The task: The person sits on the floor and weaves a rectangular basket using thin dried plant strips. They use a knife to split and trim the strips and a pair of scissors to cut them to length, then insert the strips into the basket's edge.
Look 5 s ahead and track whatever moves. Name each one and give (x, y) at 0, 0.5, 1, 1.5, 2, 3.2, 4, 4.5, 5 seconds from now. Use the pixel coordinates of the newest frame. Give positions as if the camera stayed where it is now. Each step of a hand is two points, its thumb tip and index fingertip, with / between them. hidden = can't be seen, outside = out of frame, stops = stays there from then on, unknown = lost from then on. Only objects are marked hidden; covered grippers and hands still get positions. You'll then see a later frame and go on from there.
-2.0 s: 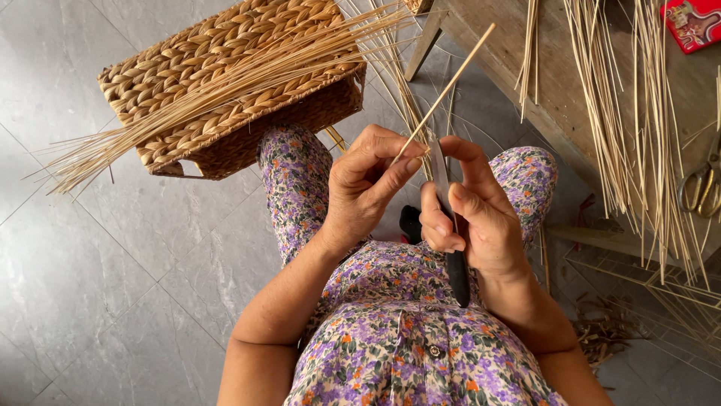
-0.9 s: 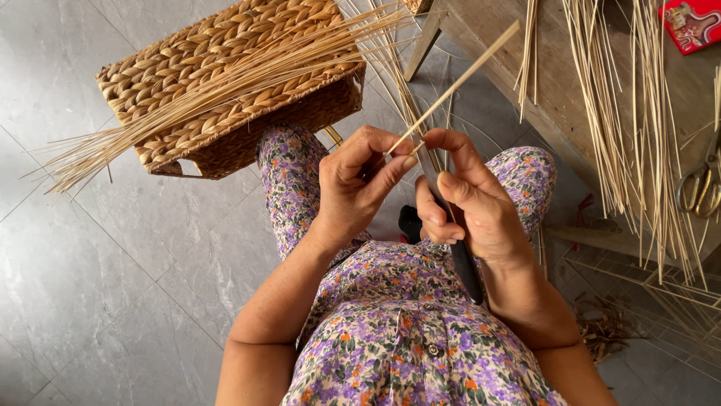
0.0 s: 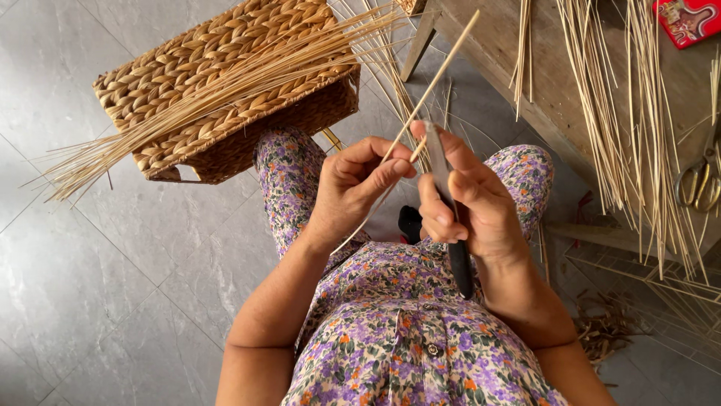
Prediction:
black-handled knife: (448, 211) (441, 213) (438, 216) (436, 215) (436, 214) (444, 223) (466, 176) (439, 227) (432, 227)
thin dried plant strip: (395, 144) (401, 132) (403, 136) (407, 137) (408, 136) (330, 45) (397, 181) (391, 176) (364, 216)
thin dried plant strip: (417, 152) (415, 151) (421, 150) (425, 148) (428, 144) (396, 106) (457, 139) (460, 135) (448, 148)
left hand: (399, 166)/(407, 159) (398, 161)/(407, 158) (402, 160)/(411, 159) (408, 159)/(417, 158) (410, 157)/(418, 156) (352, 51)/(357, 50) (411, 193)/(415, 190) (396, 195)/(398, 194) (382, 214)/(384, 208)
right hand: (467, 176)/(422, 128) (460, 178)/(417, 134) (463, 183)/(425, 134) (463, 179)/(430, 132) (462, 180)/(429, 128) (432, 167)/(415, 162) (469, 133)/(447, 137) (423, 202)/(414, 169) (412, 210)/(406, 184)

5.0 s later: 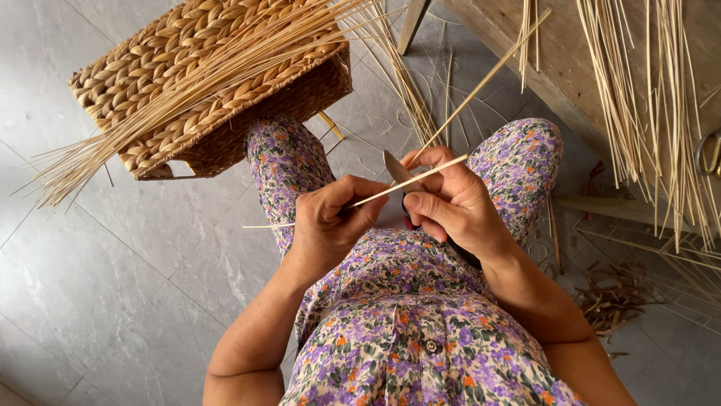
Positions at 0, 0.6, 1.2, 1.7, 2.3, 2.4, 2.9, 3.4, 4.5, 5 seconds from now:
black-handled knife: (431, 211) (466, 178) (500, 152) (491, 156) (435, 192) (421, 203) (469, 164) (425, 197) (441, 198) (437, 199)
thin dried plant strip: (360, 203) (357, 215) (340, 223) (311, 190) (338, 182) (340, 181) (332, 208) (331, 196) (132, 178) (0, 157)
thin dried plant strip: (445, 126) (440, 144) (434, 159) (388, 101) (437, 106) (439, 103) (441, 124) (424, 106) (191, 49) (183, 66)
left hand: (379, 200)/(381, 194) (377, 214)/(378, 209) (364, 223)/(368, 216) (335, 195)/(338, 193) (366, 185)/(368, 186) (369, 185)/(371, 186) (359, 198)/(361, 197) (358, 192)/(359, 191) (205, 84)/(177, 68) outside
right hand: (410, 195)/(403, 167) (450, 153)/(447, 134) (496, 115)/(492, 107) (486, 124)/(483, 88) (411, 170)/(400, 133) (398, 183)/(385, 151) (456, 130)/(446, 115) (402, 177)/(388, 140) (415, 167)/(397, 151) (408, 169)/(392, 151)

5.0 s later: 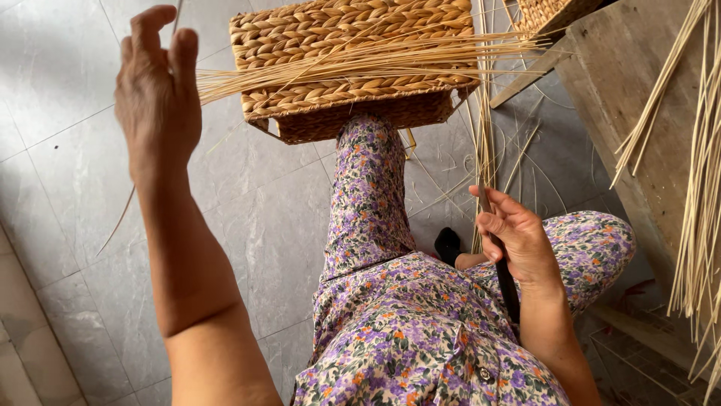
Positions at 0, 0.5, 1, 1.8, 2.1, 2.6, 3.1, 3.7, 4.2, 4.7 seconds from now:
black-handled knife: (498, 253) (530, 252) hidden hidden hidden (550, 276) (552, 281) stops
thin dried plant strip: (169, 62) (470, 210) (590, 269) (543, 209) (539, 199) (546, 204) (545, 206) (540, 214) (537, 213) (536, 207)
left hand: (185, 38)/(185, 23) (488, 217)/(498, 198) (534, 256)/(559, 246) (547, 222)/(562, 188) (530, 203)/(550, 185) (525, 217)/(548, 199) (524, 216)/(549, 200) (510, 225)/(548, 205) (507, 228)/(548, 203) (504, 221)/(551, 197)
right hand: (483, 215)/(472, 192) (537, 246)/(540, 183) unknown

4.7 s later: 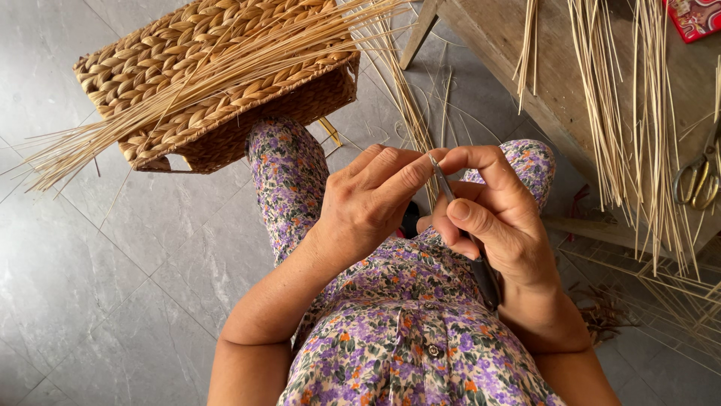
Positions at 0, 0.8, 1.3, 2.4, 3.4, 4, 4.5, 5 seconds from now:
black-handled knife: (465, 232) (460, 230) (465, 231) (447, 226) (453, 219) (449, 177) (452, 152) (610, 181)
thin dried plant strip: (434, 162) (428, 159) (431, 167) (420, 148) (255, 136) (205, 139) (224, 147) (596, 163)
thin split-off plant strip: hidden hidden hidden hidden (216, 110) (204, 127) (42, 106) outside
left hand: (414, 185)/(440, 148) (415, 173)/(432, 147) (417, 174)/(423, 154) (414, 136)/(415, 126) outside outside outside outside
right hand: (458, 201)/(443, 165) (446, 184)/(437, 158) (452, 181)/(437, 156) (408, 171)/(402, 151) (423, 173)/(425, 168) (432, 149)/(422, 143) (425, 126)/(424, 130) (647, 139)/(643, 147)

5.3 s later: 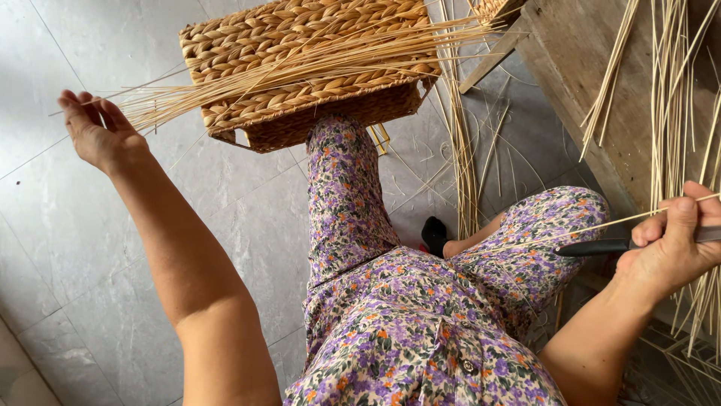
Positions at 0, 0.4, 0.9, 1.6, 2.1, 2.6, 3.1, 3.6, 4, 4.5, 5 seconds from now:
black-handled knife: (653, 241) (642, 223) (601, 210) (532, 188) (717, 286) outside (537, 250) (561, 246) (508, 211) (665, 177) (529, 213)
thin dried plant strip: (659, 211) (640, 194) (561, 186) (403, 170) (575, 212) (688, 284) (543, 168) (571, 165) (530, 107) (486, 151) (505, 154)
thin split-off plant strip: (169, 76) (214, 80) hidden hidden hidden hidden hidden hidden hidden hidden hidden
left hand: (46, 93)/(57, 83) (83, 113)/(91, 113) (185, 141)/(193, 137) (154, 205)/(146, 169) (340, 203)/(349, 197) (595, 280)/(629, 256) (520, 184)/(540, 165) (516, 191)/(554, 157) (516, 122)/(525, 82) (471, 168)/(492, 172) (465, 184)/(476, 188)
right hand: (683, 198)/(688, 192) (674, 185)/(680, 187) unknown

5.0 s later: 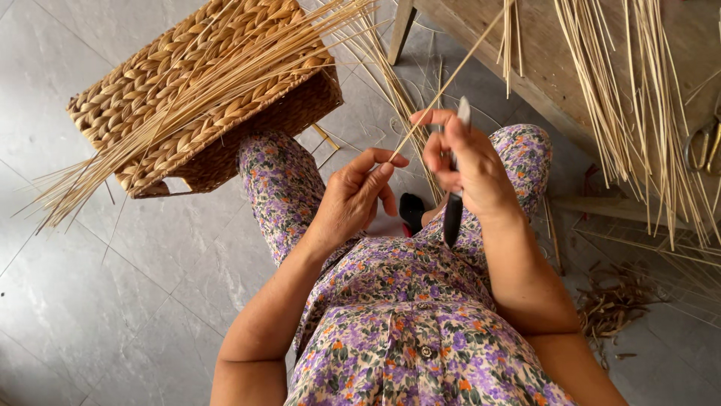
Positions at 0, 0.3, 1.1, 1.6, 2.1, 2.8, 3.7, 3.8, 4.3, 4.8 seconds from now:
black-handled knife: (457, 175) (437, 223) (456, 191) (461, 185) (480, 168) (441, 203) (482, 163) (492, 157) (480, 156) (507, 153)
thin dried plant strip: (417, 124) (402, 116) (470, 126) (472, 125) (468, 132) (454, 133) (435, 150) (437, 151) (407, 169) (293, 193)
left hand: (387, 167)/(403, 165) (373, 168)/(390, 163) (371, 210)/(383, 206) (358, 220)/(370, 217) (359, 229)/(367, 200) (375, 205)/(384, 204) (343, 235)/(353, 229) (339, 236)/(350, 229) (316, 254)/(326, 250) (252, 270)/(267, 264)
right hand: (456, 123)/(422, 127) (428, 177)/(404, 161) (432, 166)/(431, 155) (438, 162)/(436, 149) (462, 135)/(462, 132) (414, 181)/(415, 172) (462, 127)/(465, 127) (472, 119)/(477, 121) (462, 115)/(468, 112) (498, 104)/(490, 95)

